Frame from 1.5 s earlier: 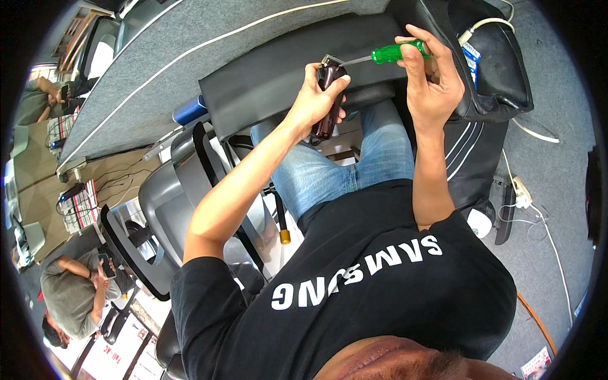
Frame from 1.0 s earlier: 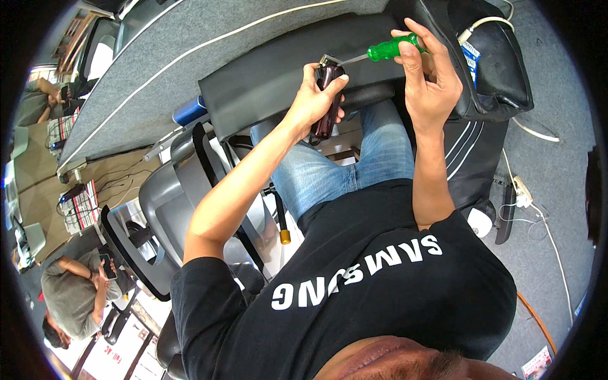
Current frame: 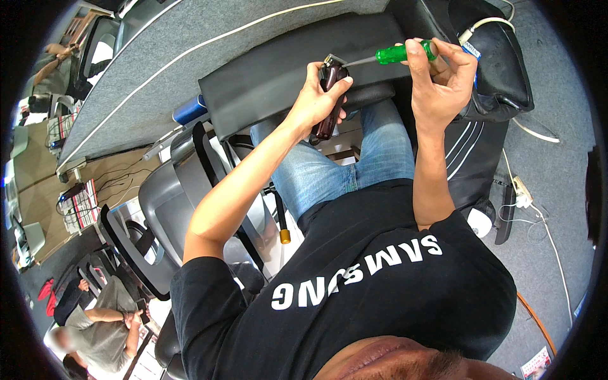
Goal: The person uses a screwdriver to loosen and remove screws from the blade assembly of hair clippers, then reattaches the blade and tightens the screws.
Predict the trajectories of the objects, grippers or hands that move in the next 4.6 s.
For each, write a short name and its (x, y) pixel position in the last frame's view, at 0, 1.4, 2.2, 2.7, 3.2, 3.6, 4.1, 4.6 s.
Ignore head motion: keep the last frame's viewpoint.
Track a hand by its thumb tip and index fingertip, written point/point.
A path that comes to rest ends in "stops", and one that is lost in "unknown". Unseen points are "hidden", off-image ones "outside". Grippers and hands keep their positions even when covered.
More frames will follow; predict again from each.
dark maroon hair clipper: (331, 97) (320, 64) (309, 58) stops
green-handled screwdriver: (386, 56) (398, 59) (390, 62) (388, 64) stops
left hand: (352, 81)/(331, 70) (339, 70)/(307, 49) (332, 61)/(295, 43) stops
right hand: (406, 47)/(430, 45) (437, 65)/(436, 62) (416, 73)/(425, 67) (409, 80)/(421, 77) (411, 78)/(426, 67) (410, 78)/(425, 70) (415, 77)/(426, 72) (406, 80)/(420, 76)

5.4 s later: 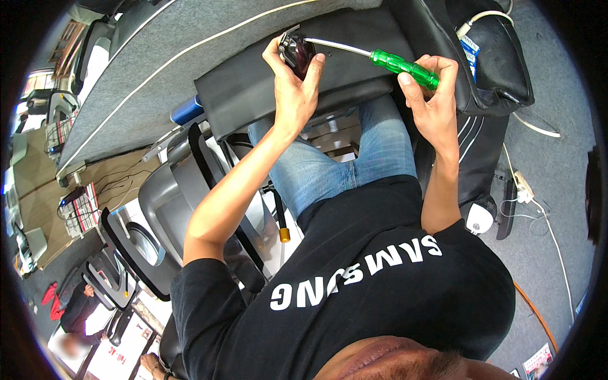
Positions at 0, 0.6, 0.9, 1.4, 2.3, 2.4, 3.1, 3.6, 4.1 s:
dark maroon hair clipper: (297, 54) (298, 54) (296, 54) (297, 55) (309, 58) (315, 61) (319, 64) stops
green-handled screwdriver: (377, 58) (378, 59) (375, 59) (377, 58) (385, 74) (390, 77) (385, 86) (383, 90) (377, 93)
left hand: (321, 58)/(284, 41) (321, 58)/(283, 40) (320, 58)/(283, 42) (321, 58)/(284, 41) (329, 62)/(296, 38) (333, 66)/(301, 40) (332, 72)/(308, 45) (334, 75)/(312, 47) (336, 75)/(313, 48)
right hand: (402, 73)/(420, 66) (402, 74)/(419, 67) (398, 75)/(415, 67) (401, 72)/(416, 65) (400, 92)/(413, 82) (401, 95)/(416, 85) (392, 89)/(396, 96) (384, 93)/(388, 96) (379, 94)/(377, 102)

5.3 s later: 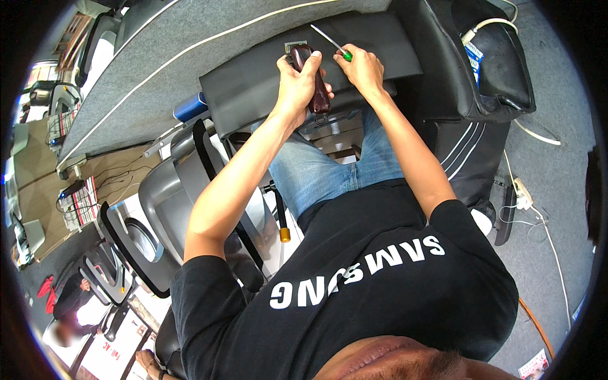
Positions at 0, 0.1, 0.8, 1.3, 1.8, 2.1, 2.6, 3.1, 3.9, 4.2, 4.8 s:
dark maroon hair clipper: (310, 77) (310, 77) (310, 79) (314, 80) (298, 72) (299, 74) (295, 73) stops
green-handled screwdriver: (346, 55) (346, 55) (345, 53) (353, 50) (363, 75) (347, 86) (339, 94) (336, 98) stops
left hand: (321, 53)/(302, 60) (321, 53)/(302, 60) (316, 53)/(304, 63) (320, 63)/(311, 64) (298, 46)/(295, 56) (295, 48)/(292, 56) (293, 50)/(288, 58) stops
right hand: (336, 57)/(343, 52) (336, 56)/(343, 52) (336, 55)/(339, 52) (340, 51)/(344, 48) (338, 75)/(334, 74) (322, 90)/(318, 88) (312, 99)/(310, 94) (314, 100)/(317, 93) (314, 101)/(315, 96) (314, 100)/(314, 96) (313, 101)/(317, 89)

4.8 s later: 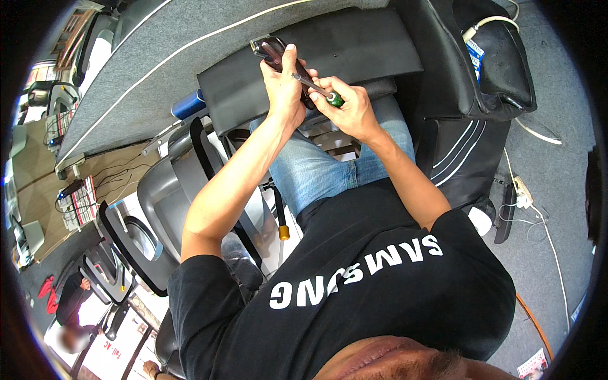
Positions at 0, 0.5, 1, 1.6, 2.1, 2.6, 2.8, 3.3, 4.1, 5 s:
dark maroon hair clipper: (290, 69) (289, 68) (287, 66) (290, 69) (290, 69) (288, 65) (290, 63) (297, 61) (302, 56) (304, 57)
green-handled screwdriver: (333, 98) (331, 97) (331, 92) (333, 93) (331, 96) (329, 94) (328, 94) (351, 85) (377, 107) (376, 107)
left hand: (293, 46)/(285, 56) (293, 45)/(282, 55) (292, 45)/(280, 54) (293, 47)/(282, 56) (293, 48)/(285, 58) (294, 44)/(284, 54) (294, 43)/(284, 53) (294, 45)/(304, 50) stops
right hand: (312, 98)/(316, 86) (311, 96)/(316, 88) (311, 94)/(315, 92) (313, 93)/(317, 88) (313, 97)/(320, 90) (309, 97)/(312, 102) (309, 96)/(308, 101) (352, 85)/(349, 78) (381, 115)/(374, 102) (379, 114)/(371, 101)

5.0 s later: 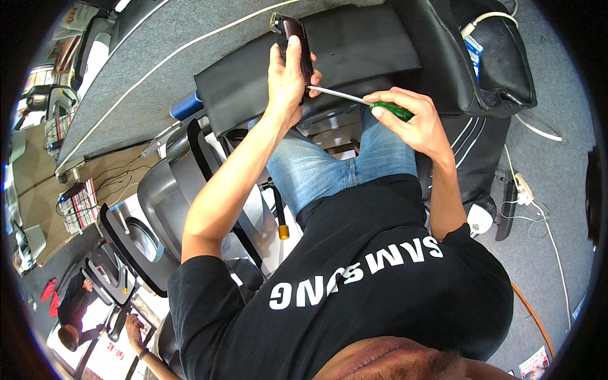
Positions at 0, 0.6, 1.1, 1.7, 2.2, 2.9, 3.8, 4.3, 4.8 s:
dark maroon hair clipper: (299, 56) (309, 55) (311, 59) stops
green-handled screwdriver: (373, 105) (383, 102) (377, 76) (373, 79) stops
left hand: (295, 38)/(301, 50) (304, 41)/(312, 52) (307, 42)/(314, 54) (309, 41)/(316, 54) (308, 42)/(315, 54) (308, 42)/(314, 56) (302, 43)/(311, 57) stops
right hand: (376, 113)/(368, 100) (389, 103)/(393, 89) (403, 69)/(402, 58) (397, 72)/(401, 59) (394, 83)/(404, 62) stops

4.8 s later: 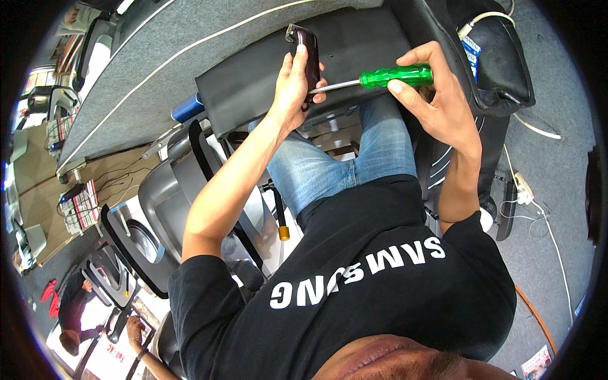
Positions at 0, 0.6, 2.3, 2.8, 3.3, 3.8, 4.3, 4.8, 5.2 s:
dark maroon hair clipper: (308, 65) (307, 65) (307, 65) (306, 65) (306, 66) (308, 66) (312, 64) (326, 56) (325, 64)
green-handled screwdriver: (369, 81) (368, 82) (368, 81) (367, 83) (366, 82) (367, 84) (373, 85) (420, 67) (397, 78)
left hand: (301, 45)/(312, 60) (300, 46)/(309, 60) (300, 46)/(308, 59) (300, 46)/(307, 60) (300, 47)/(307, 61) (299, 48)/(310, 58) (306, 48)/(314, 57) (333, 59)/(323, 45) (344, 71)/(325, 51)
right hand: (391, 83)/(404, 62) (388, 86)/(404, 60) (391, 84)/(407, 63) (391, 84)/(405, 64) (388, 86)/(403, 63) (388, 88)/(404, 67) (393, 87)/(410, 70) (447, 68)/(445, 66) (412, 92)/(397, 79)

